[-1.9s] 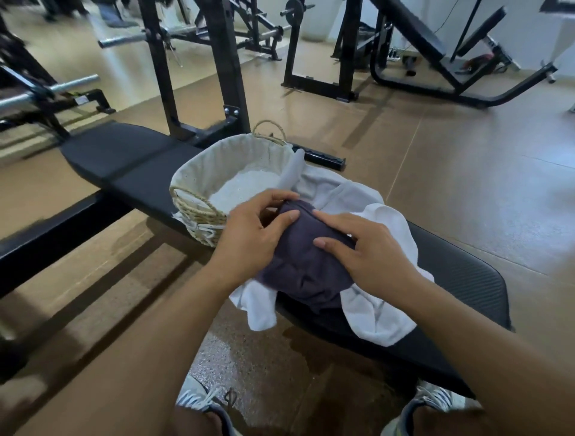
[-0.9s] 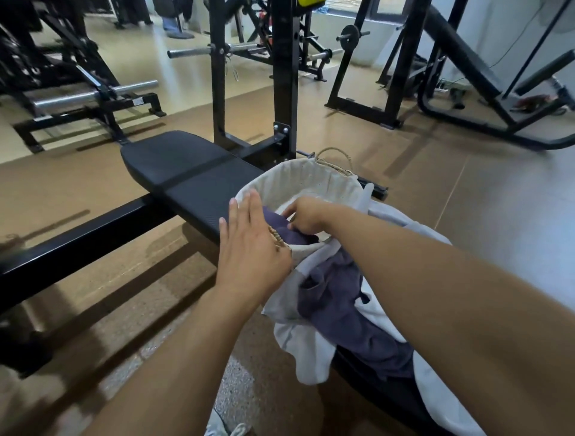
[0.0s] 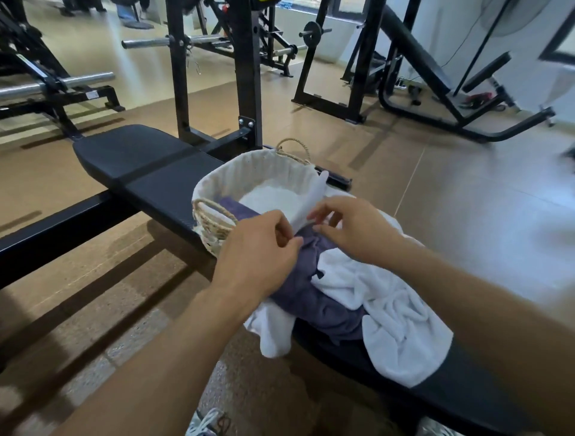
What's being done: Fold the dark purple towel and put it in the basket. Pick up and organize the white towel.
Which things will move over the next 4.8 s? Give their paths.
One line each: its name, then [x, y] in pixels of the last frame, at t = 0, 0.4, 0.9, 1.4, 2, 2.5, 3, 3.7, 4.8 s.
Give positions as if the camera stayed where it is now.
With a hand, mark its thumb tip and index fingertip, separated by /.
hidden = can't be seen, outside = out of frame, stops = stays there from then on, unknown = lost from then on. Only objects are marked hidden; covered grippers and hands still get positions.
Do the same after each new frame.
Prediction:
white towel: [386, 310] [395, 304] [455, 316] [441, 300] [427, 289] [398, 299] [440, 308] [435, 312] [451, 329]
left hand: [300, 235]/[287, 237] [356, 294]/[349, 269] [421, 295]/[406, 268] [367, 251]/[338, 268] [350, 216]/[354, 229] [347, 327]/[336, 288] [357, 243]/[355, 239] [346, 243]/[360, 249] [375, 275]/[387, 263]
right hand: [319, 227]/[311, 220] [399, 272]/[406, 244] [420, 245]/[439, 261] [475, 236]/[470, 234] [430, 240]/[425, 272] [395, 338]/[402, 320] [393, 283]/[395, 272] [385, 261]/[390, 268] [382, 268]/[388, 270]

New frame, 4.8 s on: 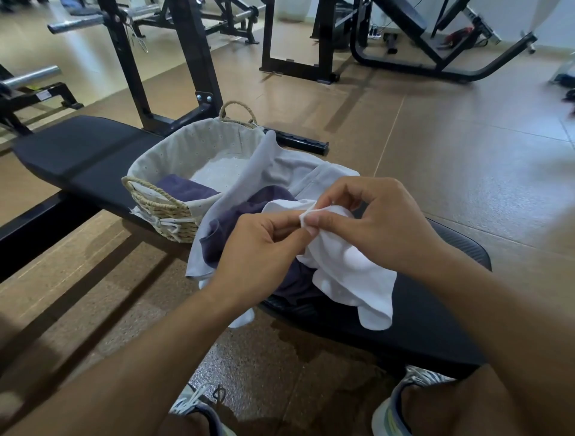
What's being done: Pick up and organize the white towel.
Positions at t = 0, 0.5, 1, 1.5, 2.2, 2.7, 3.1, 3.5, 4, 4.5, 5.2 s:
white towel: [341, 263] [285, 270] [294, 272] [326, 341] [356, 361] [359, 270] [355, 248] [339, 260] [340, 262] [343, 255] [344, 249]
left hand: [308, 227]/[321, 213] [226, 175]/[237, 189] [205, 187]/[220, 198] [226, 224]/[231, 239] [260, 247]/[258, 258] [270, 168]/[273, 172] [281, 178]/[289, 161] [326, 261]/[321, 228] [324, 290]/[320, 244] [311, 352]/[318, 295] [314, 262]/[306, 251]
right hand: [304, 217]/[314, 218] [327, 305]/[369, 279] [394, 221]/[419, 219] [439, 334]/[438, 313] [465, 299]/[462, 285] [436, 177]/[450, 176] [441, 168]/[438, 161] [346, 250]/[349, 220] [360, 276]/[358, 246] [336, 302]/[334, 297] [344, 269]/[345, 264]

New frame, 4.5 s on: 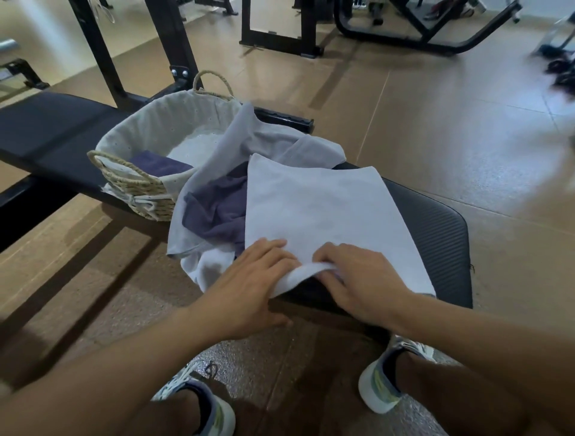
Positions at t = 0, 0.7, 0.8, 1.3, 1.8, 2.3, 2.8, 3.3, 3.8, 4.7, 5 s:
white towel: [323, 225] [324, 218] [324, 219] [322, 220] [328, 214] [328, 238] [331, 223] [331, 236] [332, 252] [334, 280] [334, 284]
left hand: [294, 320]/[300, 265] [295, 233]/[286, 223] [291, 237]/[289, 226] [289, 254]/[256, 241] [278, 231]/[264, 235] [251, 253]/[247, 250] [245, 208]/[239, 221] [258, 228]/[234, 248] [262, 234]/[243, 226] [322, 226]/[326, 214] [325, 230]/[337, 206]
right hand: [317, 271]/[315, 266] [324, 238]/[326, 234] [329, 226]/[327, 234] [352, 271]/[350, 265] [416, 240]/[415, 238] [413, 259]/[407, 251] [423, 200]/[413, 201] [418, 264]/[408, 266] [401, 329]/[389, 323] [326, 242]/[330, 231] [322, 252]/[326, 233]

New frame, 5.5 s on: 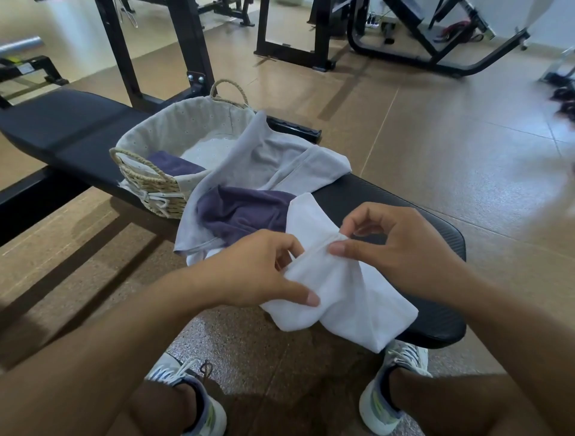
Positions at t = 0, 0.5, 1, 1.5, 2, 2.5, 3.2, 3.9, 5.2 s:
white towel: [337, 283] [315, 272] [305, 313] [282, 266] [306, 246] [300, 246] [348, 144] [336, 248] [353, 240]
left hand: [326, 303]/[312, 269] [312, 249]/[293, 235] [322, 271]/[301, 271] [264, 182]/[265, 194] [242, 179]/[237, 197] [232, 188]/[230, 204] [260, 148]/[250, 139] [271, 225]/[277, 233] [354, 258]/[335, 218]
right hand: [334, 249]/[343, 241] [339, 259]/[342, 249] [309, 262]/[310, 252] [313, 299]/[309, 275] [384, 228]/[384, 242] [378, 224]/[380, 231] [441, 166]/[457, 162] [409, 254]/[417, 254] [375, 203]/[375, 190]

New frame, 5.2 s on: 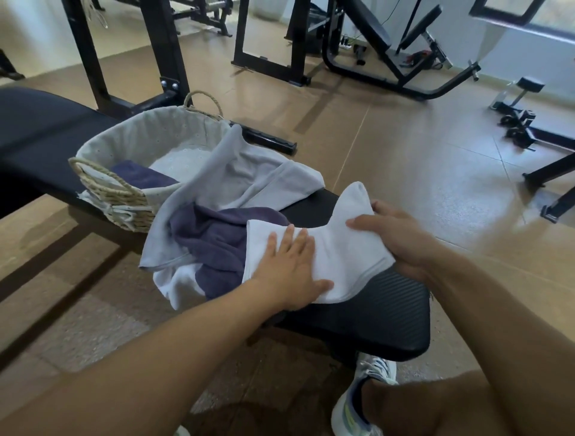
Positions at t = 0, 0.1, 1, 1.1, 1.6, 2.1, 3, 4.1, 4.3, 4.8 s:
white towel: [325, 256] [317, 260] [285, 258] [284, 258] [283, 257] [285, 259] [288, 258] [269, 224] [267, 223] [269, 214]
left hand: [327, 274]/[309, 233] [301, 241]/[297, 222] [228, 195]/[233, 189] [225, 194]/[232, 186] [216, 205]/[230, 194] [232, 222]/[243, 215] [270, 248]/[252, 227] [264, 199]/[246, 198] [255, 185]/[248, 197] [244, 165]/[250, 181]
right hand: [346, 221]/[347, 208] [326, 220]/[327, 208] [251, 241]/[257, 244] [257, 226]/[251, 233] [236, 253]/[248, 221] [233, 258]/[245, 224] [299, 242]/[310, 232] [278, 205]/[289, 182] [279, 204]/[284, 177] [268, 217]/[295, 177]

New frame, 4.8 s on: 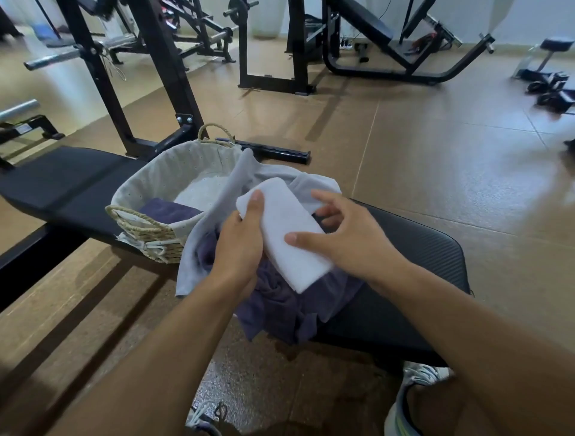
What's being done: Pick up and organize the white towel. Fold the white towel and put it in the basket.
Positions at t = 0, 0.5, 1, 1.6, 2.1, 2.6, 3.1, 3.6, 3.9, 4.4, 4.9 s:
white towel: [286, 232] [299, 199] [303, 244] [305, 261] [287, 257] [291, 269] [282, 260] [266, 246] [249, 211] [183, 178] [196, 194]
left hand: [256, 190]/[265, 203] [268, 200]/[274, 206] [315, 247]/[293, 202] [298, 216]/[288, 223] [246, 200]/[258, 226] [269, 206]/[264, 211] [246, 198]/[260, 214] [223, 206]/[225, 190] [193, 208]/[176, 185] [200, 216]/[152, 190] [184, 222]/[169, 213]
right hand: [284, 236]/[307, 192] [327, 204]/[325, 189] [304, 241]/[313, 202] [297, 220]/[283, 209] [273, 263]/[271, 206] [285, 254]/[274, 218] [286, 234]/[273, 218] [272, 223]/[265, 209] [261, 190]/[255, 177] [179, 161]/[183, 164] [196, 180]/[202, 178]

